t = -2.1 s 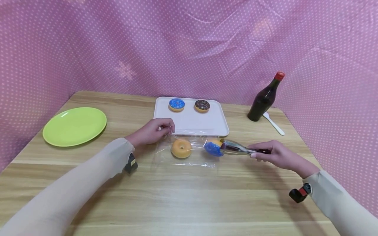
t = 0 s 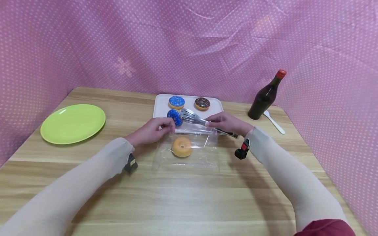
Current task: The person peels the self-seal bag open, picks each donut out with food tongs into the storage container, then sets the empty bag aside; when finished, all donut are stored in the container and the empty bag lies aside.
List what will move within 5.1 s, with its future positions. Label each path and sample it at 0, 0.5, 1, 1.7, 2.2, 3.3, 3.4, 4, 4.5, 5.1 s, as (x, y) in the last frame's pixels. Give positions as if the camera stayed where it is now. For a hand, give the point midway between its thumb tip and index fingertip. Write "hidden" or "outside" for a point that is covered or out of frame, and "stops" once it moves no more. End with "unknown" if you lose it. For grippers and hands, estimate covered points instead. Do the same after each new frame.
metal food tongs: (204, 123) (205, 122) (210, 121) (207, 121) (209, 121) (252, 136) (252, 138) (235, 146) (221, 142) (214, 141)
right hand: (202, 125) (204, 125) (208, 123) (205, 124) (206, 123) (251, 137) (252, 140) (232, 147) (219, 144) (213, 142)

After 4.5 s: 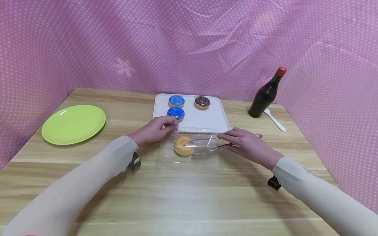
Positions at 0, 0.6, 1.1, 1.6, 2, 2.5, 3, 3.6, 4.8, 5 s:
metal food tongs: (221, 141) (214, 140) (215, 138) (217, 140) (231, 142) (253, 141) (245, 128) (227, 128) (233, 128) (236, 126)
chocolate sprinkled donut: (184, 146) (184, 146) (182, 143) (184, 143) (200, 141) (223, 136) (218, 119) (200, 116) (205, 117) (205, 117)
right hand: (219, 143) (213, 141) (214, 141) (218, 142) (232, 144) (256, 143) (246, 134) (225, 132) (230, 131) (233, 129)

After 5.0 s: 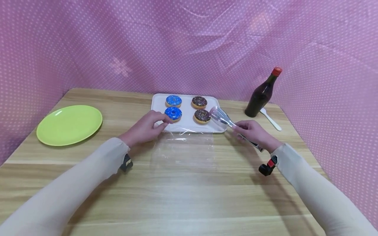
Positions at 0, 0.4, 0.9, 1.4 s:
metal food tongs: (233, 126) (250, 122) (252, 125) (251, 125)
left hand: (167, 124) (179, 139) (181, 153) (179, 158)
right hand: (230, 128) (247, 128) (253, 131) (252, 133)

